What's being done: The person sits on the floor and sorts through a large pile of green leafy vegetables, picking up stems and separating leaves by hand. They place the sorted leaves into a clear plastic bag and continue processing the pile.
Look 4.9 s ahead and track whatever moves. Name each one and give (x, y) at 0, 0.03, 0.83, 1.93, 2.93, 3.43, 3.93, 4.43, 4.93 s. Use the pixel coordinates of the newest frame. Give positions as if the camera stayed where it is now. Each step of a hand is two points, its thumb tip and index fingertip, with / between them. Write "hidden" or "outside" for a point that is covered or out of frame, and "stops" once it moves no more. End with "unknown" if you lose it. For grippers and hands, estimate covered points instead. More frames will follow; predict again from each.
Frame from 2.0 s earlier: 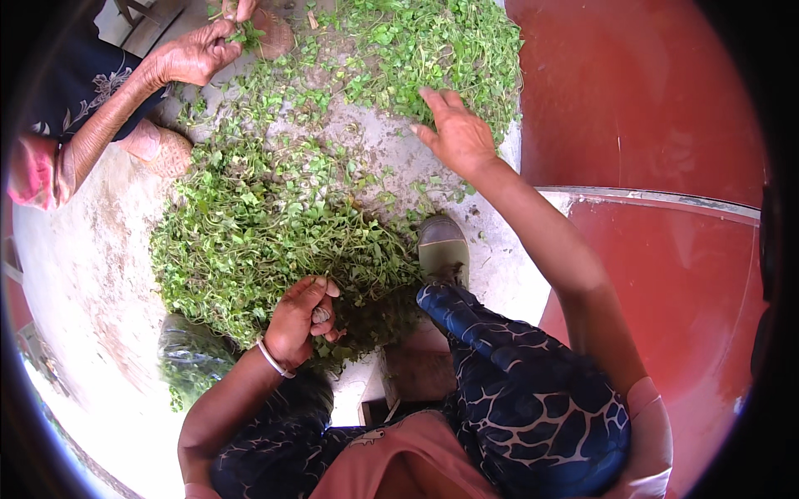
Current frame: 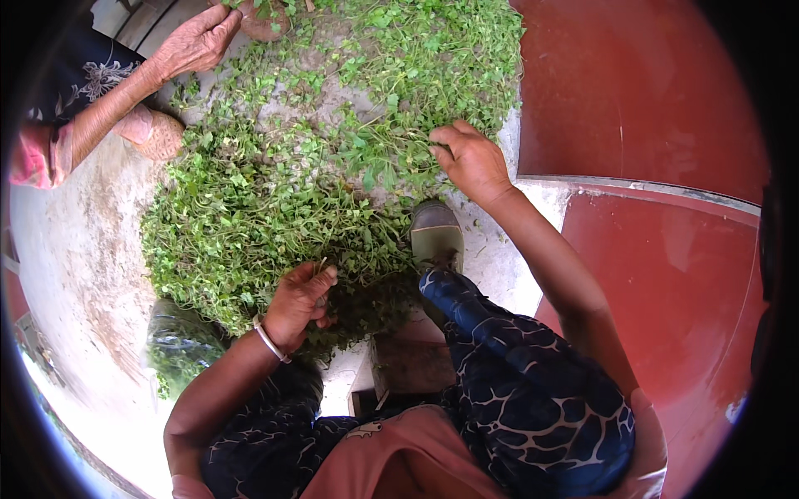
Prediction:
bunch of green leafy stems: (321, 269) (321, 270) (307, 273) (290, 282) (306, 265) (324, 264) (383, 306) (345, 272) (253, 229)
green leafy sprig: (406, 141) (404, 139) (398, 228) hidden hidden hidden hidden hidden hidden
thin green leafy sprig: hidden hidden hidden hidden (396, 184) (374, 253) (392, 292) (379, 295) (392, 283)
left hand: (335, 268)/(330, 282) (336, 269)/(330, 284) (307, 242)/(326, 242) (303, 266)/(312, 278) (334, 265)/(338, 262) (341, 264)/(343, 248) (369, 300)/(390, 275) (356, 274)/(357, 266) (267, 221)/(268, 221)
right hand: (438, 149)/(439, 137) (434, 146)/(435, 134) (405, 140)/(389, 162) (372, 305)/(359, 292) (425, 196)/(428, 197) (407, 260)/(406, 255) (408, 295)/(403, 288) (414, 297)/(408, 292) (419, 285)/(420, 287)

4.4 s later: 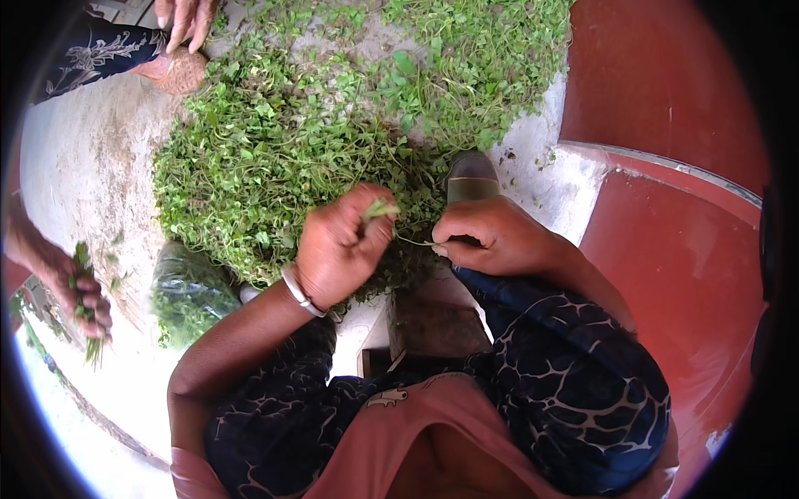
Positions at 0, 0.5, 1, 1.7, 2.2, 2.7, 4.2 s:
bunch of green leafy stems: (377, 212) (279, 153) (403, 255) (281, 251) (276, 251) (324, 220) (327, 213)
thin green leafy sprig: (412, 242) (427, 230) (426, 241) hidden hidden hidden hidden
green leafy sprig: hidden hidden hidden hidden (368, 177) (352, 203) hidden
left hand: (389, 216)/(392, 206) (296, 144)/(296, 144) (419, 267)/(413, 255) (271, 191)/(288, 217) (269, 179)/(286, 199) (348, 197)/(356, 199) (341, 186)/(344, 203)
right hand: (449, 248)/(444, 242) (457, 236)/(458, 238) (436, 247)/(439, 245) (419, 215)/(417, 207) (379, 185)/(386, 176) (366, 220)/(370, 211) (422, 104)/(430, 111)

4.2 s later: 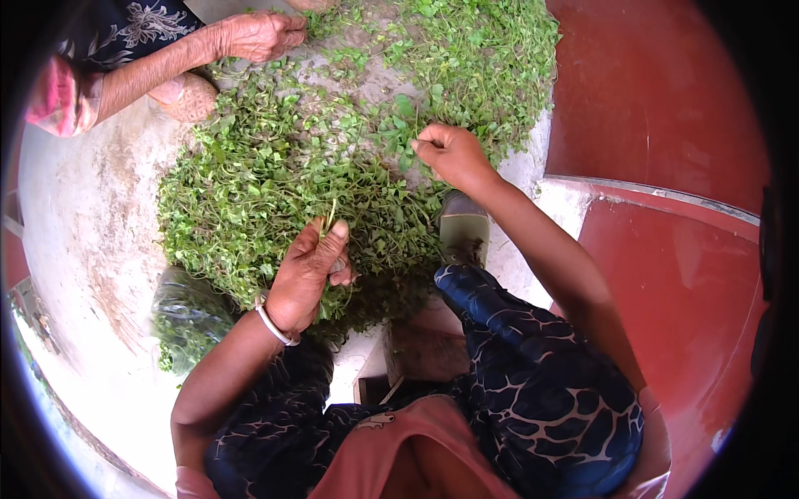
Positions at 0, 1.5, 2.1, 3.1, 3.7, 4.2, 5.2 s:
bunch of green leafy stems: (331, 249) (340, 230) (294, 236) (329, 209) (347, 232) (324, 252) (351, 194)
long-stemmed green sprig: (416, 128) (361, 257) hidden hidden hidden hidden hidden
long-stemmed green sprig: hidden hidden hidden (389, 220) (368, 238) hidden hidden
green leafy sprig: hidden hidden hidden hidden hidden (438, 127) (411, 191)
left hand: (344, 225)/(346, 241) (362, 223)/(374, 223) (306, 200)/(315, 213) (354, 189)/(372, 192) (365, 233)/(369, 245) (332, 217)/(343, 227) (396, 190)/(401, 192)
right hand: (415, 147)/(421, 153) (373, 211)/(372, 211) (389, 282)/(377, 268) (410, 182)/(413, 186) (382, 254)/(381, 252) (459, 134)/(464, 128) (425, 166)/(429, 167)

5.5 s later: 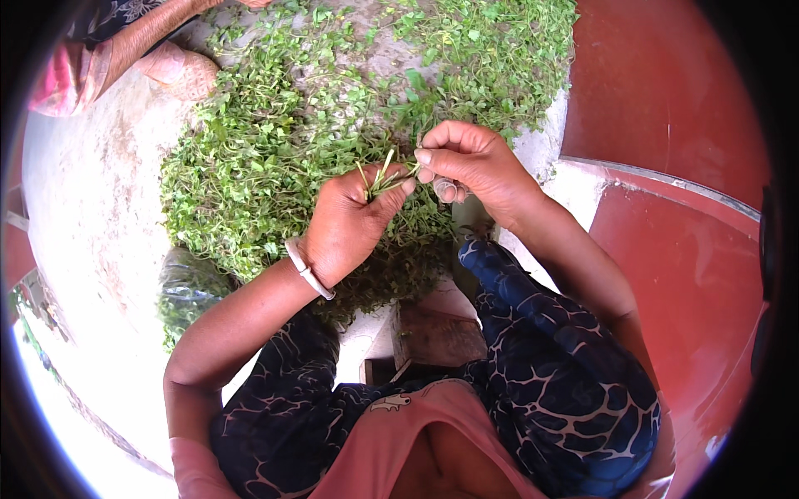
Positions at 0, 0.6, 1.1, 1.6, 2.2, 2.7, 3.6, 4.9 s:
bunch of green leafy stems: (378, 185) (321, 178) (339, 208) (331, 185) (379, 185) (343, 185) (329, 241) (340, 222)
branched green sprig: hidden hidden (449, 126) (479, 158) (425, 192) (424, 271) hidden hidden
left hand: (409, 187)/(409, 177) (341, 176)/(348, 184) (358, 185)/(362, 194) (361, 152)/(379, 165) (411, 179)/(423, 181) (369, 184)/(377, 188) (328, 190)/(339, 200) (344, 173)/(353, 179)
right hand: (422, 155)/(424, 157) (424, 261)/(433, 249) (458, 133)/(463, 127) (486, 118)/(473, 120) (429, 174)/(423, 175) (416, 252)/(415, 239) (430, 179)/(428, 175) (443, 178)/(443, 165)

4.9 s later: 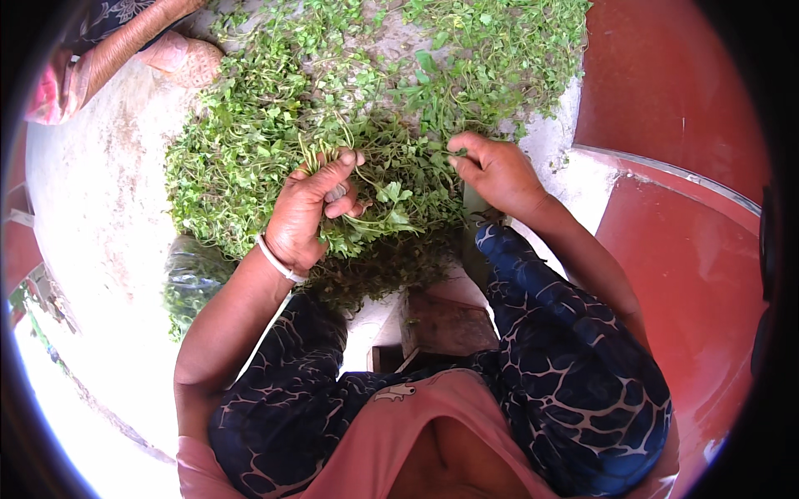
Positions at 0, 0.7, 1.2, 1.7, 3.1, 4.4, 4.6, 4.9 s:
bunch of green leafy stems: (350, 206) (335, 215) (355, 224) (337, 209) (344, 210) (355, 193) (369, 174) (412, 196)
branched green sprig: hidden hidden hidden hidden hidden (467, 141) (444, 179) (447, 193)
left hand: (354, 156)/(363, 162) (346, 189)/(352, 188) (362, 179)/(369, 192) (363, 173)/(360, 179) (349, 166)/(356, 174) (383, 172)/(377, 176) (405, 167)/(408, 161) (421, 203)/(431, 178)
right hand: (455, 163)/(455, 149) (442, 250)/(439, 232) (426, 137)/(430, 117) (482, 97)/(464, 93) (497, 151)/(494, 146) (514, 156)/(509, 150) (496, 170)/(488, 165) (467, 192)/(459, 190)

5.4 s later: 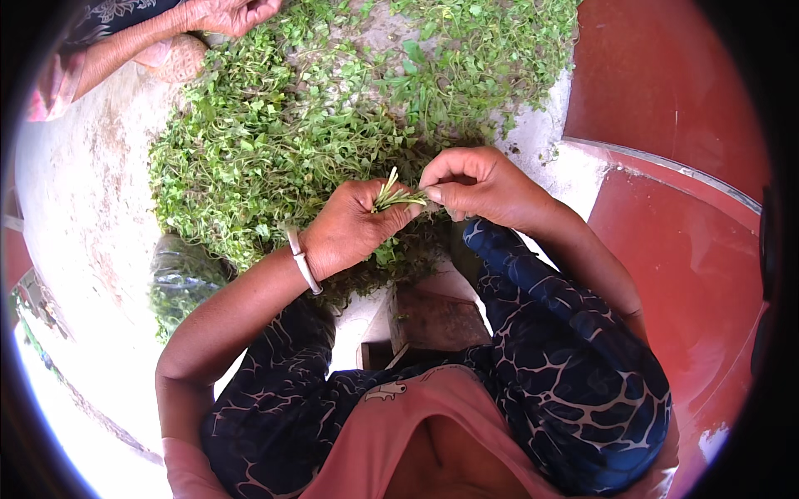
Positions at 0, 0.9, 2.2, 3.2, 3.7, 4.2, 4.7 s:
bunch of green leafy stems: (391, 202) (330, 204) (315, 209) (378, 175) (371, 179) (319, 202) (316, 204)
long-stemmed green sprig: hidden hidden (429, 91) (406, 152) (406, 181) (410, 176) hidden
left hand: (414, 212)/(416, 206) (347, 169)/(354, 189) (325, 179)/(329, 191) (394, 175)/(382, 146) (392, 187)/(391, 172) (330, 172)/(341, 164) (320, 167)/(331, 166)
right hand: (434, 194)/(426, 193) (466, 103)/(476, 92) (472, 97)/(478, 97) (418, 160)/(424, 161) (411, 171)/(416, 169) (452, 142)/(452, 139) (435, 168)/(437, 162)

